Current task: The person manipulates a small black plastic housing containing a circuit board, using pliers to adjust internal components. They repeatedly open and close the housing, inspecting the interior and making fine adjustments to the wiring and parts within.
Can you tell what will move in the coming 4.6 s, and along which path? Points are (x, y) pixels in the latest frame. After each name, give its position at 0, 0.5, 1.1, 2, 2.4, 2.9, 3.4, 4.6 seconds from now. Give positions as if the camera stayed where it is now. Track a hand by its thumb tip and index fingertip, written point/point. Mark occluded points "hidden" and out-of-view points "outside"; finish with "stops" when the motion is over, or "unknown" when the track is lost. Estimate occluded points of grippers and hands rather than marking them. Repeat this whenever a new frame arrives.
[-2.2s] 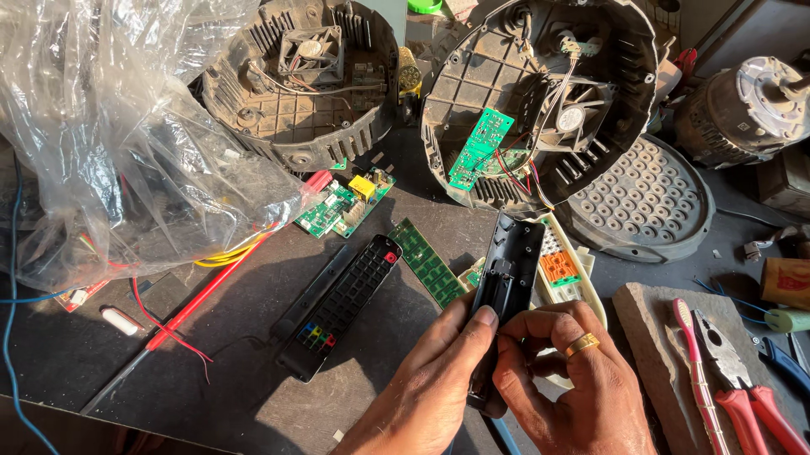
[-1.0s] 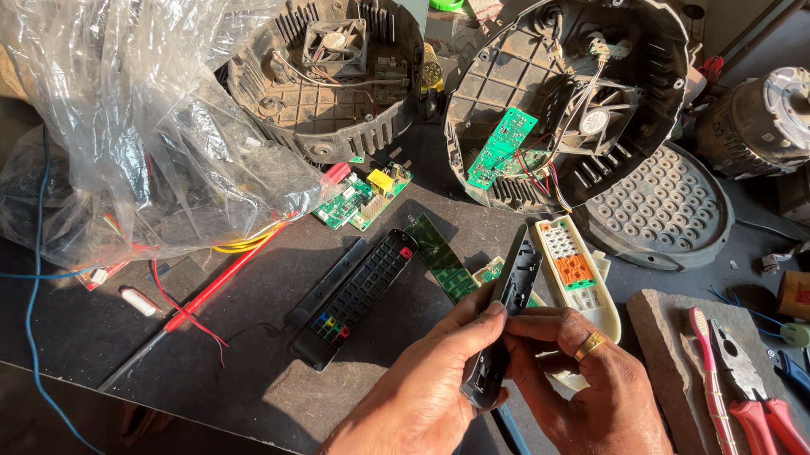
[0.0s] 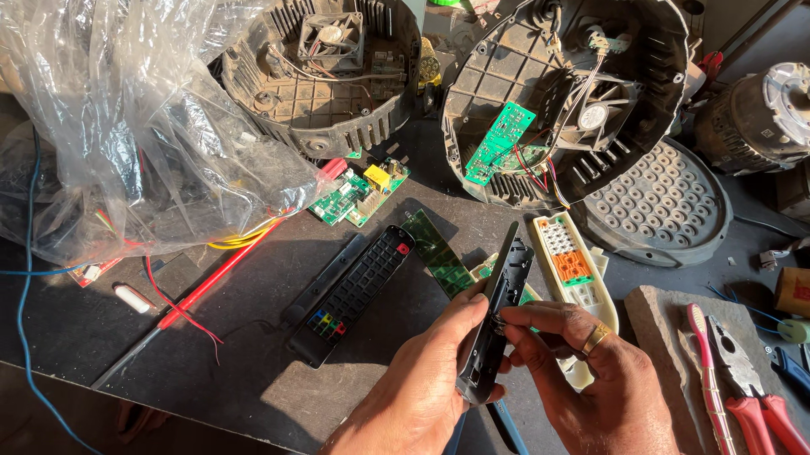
black remote back housing: (496, 313) (495, 314) (506, 297) (521, 285) (536, 272) (548, 274) (559, 272) (540, 280)
small metal battery spring: (499, 322) (493, 320) (499, 321) (507, 321) (511, 323) (512, 321) (514, 308) hidden
left hand: (475, 301)/(502, 300) (472, 302)/(501, 292) (477, 305)/(495, 292) (486, 314)/(496, 281) (504, 305)/(516, 267) (504, 309)/(521, 276) (504, 316)/(517, 285) (504, 337)/(504, 275)
right hand: (521, 342)/(512, 316) (510, 342)/(520, 313) (507, 345)/(518, 308) (528, 338)/(556, 286) (531, 340)/(540, 301) (525, 346)/(545, 300) (531, 341)/(541, 299) (524, 338)/(535, 314)

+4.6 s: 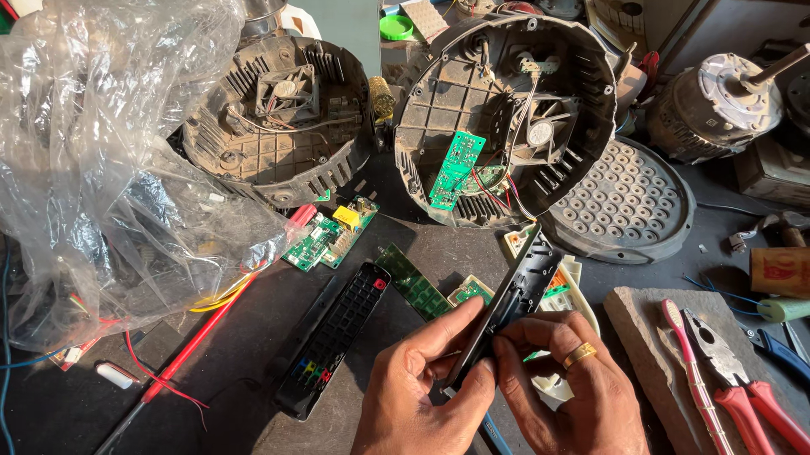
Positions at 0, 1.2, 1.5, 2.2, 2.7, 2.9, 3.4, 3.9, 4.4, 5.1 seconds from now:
black remote back housing: (509, 303) (465, 363) (474, 334) (457, 321) (460, 330) (458, 335) (464, 345) (457, 345) (461, 342) (470, 343)
blue-handled cutting pliers: (491, 432) (491, 432) (491, 432) (479, 422) (498, 374) (511, 364) (546, 352) (532, 364) (508, 364) (527, 397)
small metal battery spring: hidden (482, 345) (467, 330) (452, 315) (458, 322) (462, 329) (450, 343) (460, 343) (462, 342) (469, 344)
left hand: (481, 366)/(475, 302) (476, 373)/(463, 286) (456, 349)/(436, 283) (444, 329)/(429, 284) (445, 331)/(432, 285) (446, 333)/(432, 285) (437, 320)/(414, 276) (447, 353)/(427, 294) stops
right hand: (502, 363)/(509, 338) (505, 367)/(509, 340) (536, 359)/(540, 336) (479, 414)/(477, 377) (528, 362)/(521, 338) (523, 359)/(515, 340) (528, 366)/(526, 331) (511, 373)/(507, 336) (509, 383)/(511, 353) (501, 391)/(501, 356)

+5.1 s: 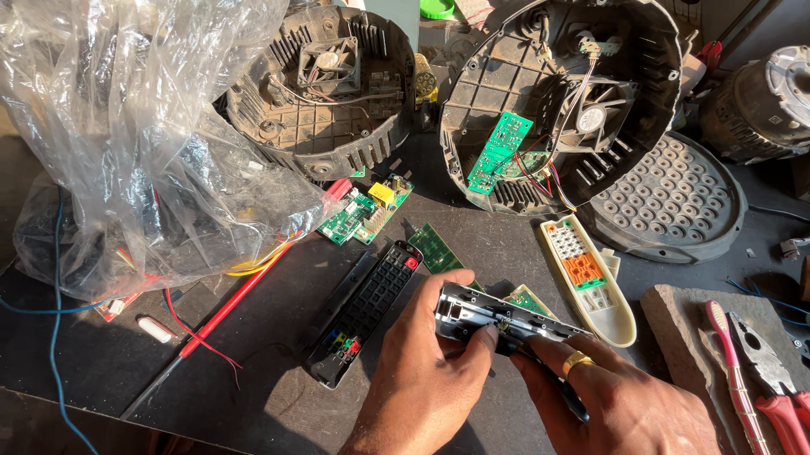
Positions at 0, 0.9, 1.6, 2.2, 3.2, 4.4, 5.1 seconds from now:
black remote back housing: (504, 324) (505, 321) (501, 318) (493, 318) (483, 320) (496, 309) (494, 315)
blue-handled cutting pliers: (561, 382) (523, 346) (521, 348) (562, 360) (548, 358) (550, 407) (512, 415)
small metal battery spring: (502, 325) (505, 323) (503, 323) (500, 324) hidden (487, 311) (499, 324)
left hand: (486, 332)/(467, 273) (485, 322)/(466, 270) (484, 319)/(467, 269) (485, 321)/(468, 272) (483, 327)/(466, 273) (473, 305)/(456, 271) (485, 319)/(465, 279)
right hand: (530, 375)/(531, 342) (535, 374)/(525, 329) (533, 378)/(523, 327) (538, 355)/(539, 311) (528, 369)/(522, 326) (528, 428)/(524, 396) (523, 353)/(516, 321)

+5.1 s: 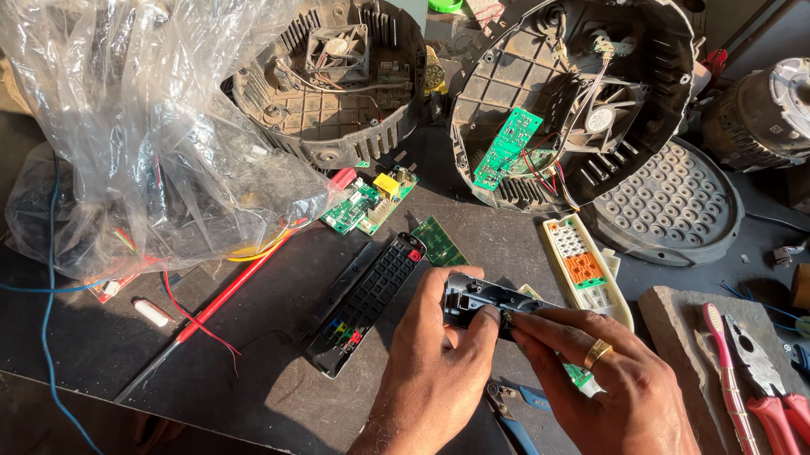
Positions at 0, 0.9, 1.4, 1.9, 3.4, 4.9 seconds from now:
black remote back housing: (504, 308) (494, 314) (491, 313) (533, 302) (511, 272) (511, 272)
blue-handled cutting pliers: (510, 407) (510, 407) (510, 407) (510, 407) (510, 407) (528, 413)
small metal battery spring: (506, 317) hidden hidden hidden (546, 327) (518, 300)
left hand: (494, 312)/(473, 272) (498, 319)/(483, 280) (499, 315)/(483, 278) (508, 316)/(499, 278) (526, 326)/(527, 310) (514, 310)/(502, 304)
right hand: (529, 347)/(524, 315) (525, 351)/(521, 317) (526, 346)/(525, 307) (532, 339)/(531, 291) (574, 331)/(564, 311) (538, 441)/(537, 386)

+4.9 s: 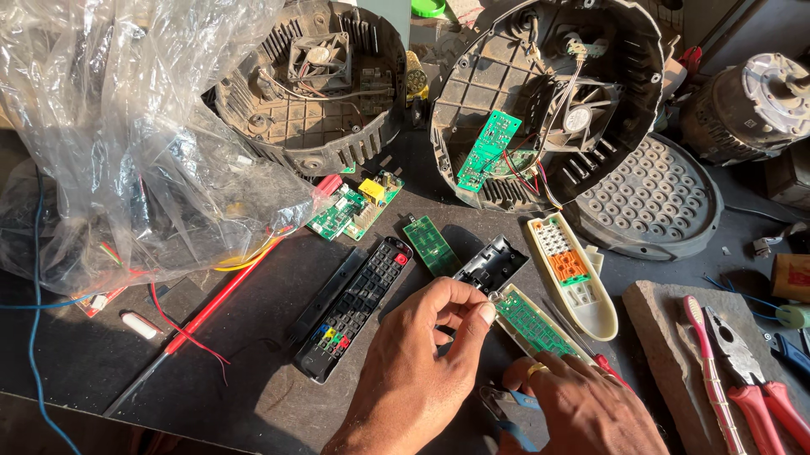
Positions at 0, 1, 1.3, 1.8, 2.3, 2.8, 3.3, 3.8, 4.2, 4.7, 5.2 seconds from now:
blue-handled cutting pliers: (509, 411) (557, 360) (557, 362) (566, 406) (566, 385) (498, 400) stops
small metal battery spring: (494, 300) (500, 320) (504, 323) (500, 312) (495, 301) (494, 324) (507, 334) (511, 333) (512, 334) (514, 329) (509, 327)
left hand: (489, 310)/(479, 304) (492, 328)/(484, 327) (492, 328)/(483, 324) (495, 331)/(499, 322) (489, 308)/(482, 307) (489, 331)/(486, 337) (501, 338)/(494, 344) (500, 332)/(495, 338) (500, 335)/(494, 335) (496, 329)/(504, 334) (504, 339)/(508, 348)
right hand: (520, 438)/(519, 383) (523, 360)/(526, 334) (519, 361)/(525, 342) (527, 348)/(517, 369) (524, 365)/(520, 368) (520, 354)/(523, 322) (526, 356)/(529, 332) (537, 361)/(527, 339) (538, 351)/(523, 347) (549, 335)/(536, 316) (535, 344)/(522, 325)

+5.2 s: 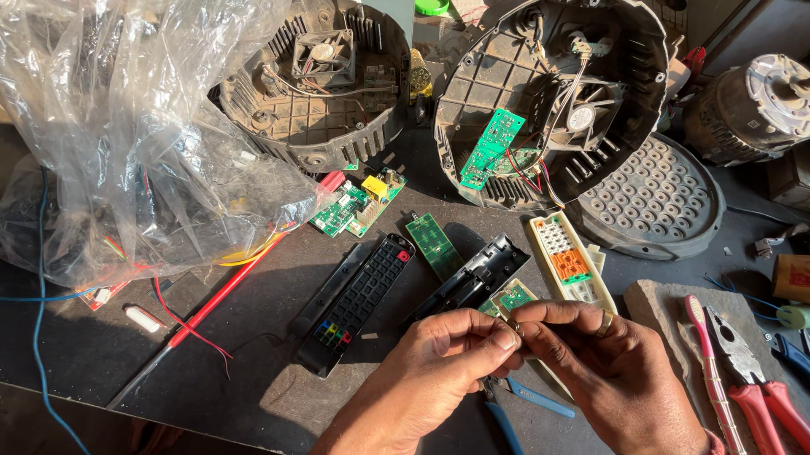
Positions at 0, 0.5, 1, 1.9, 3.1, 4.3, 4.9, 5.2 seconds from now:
black remote back housing: (473, 282) (473, 282) (473, 282) (473, 282) (482, 289) (495, 275) (492, 270) (487, 269)
small metal battery spring: (514, 326) (507, 326) (508, 321) (510, 321) (487, 315) (499, 301) (496, 304) (500, 308)
left hand: (509, 338)/(513, 347) (505, 337)/(510, 342) (500, 326)/(499, 328) (502, 328)/(502, 314) (503, 370)/(453, 253) (511, 341)/(469, 243) (507, 334)/(468, 242) (494, 332)/(466, 257)
right hand: (539, 343)/(527, 324) (535, 354)/(526, 333) (532, 349)/(523, 326) (530, 328)/(518, 322) (510, 333)/(508, 312) (509, 325)/(508, 318) (505, 330)/(504, 322) (521, 324)/(521, 309)

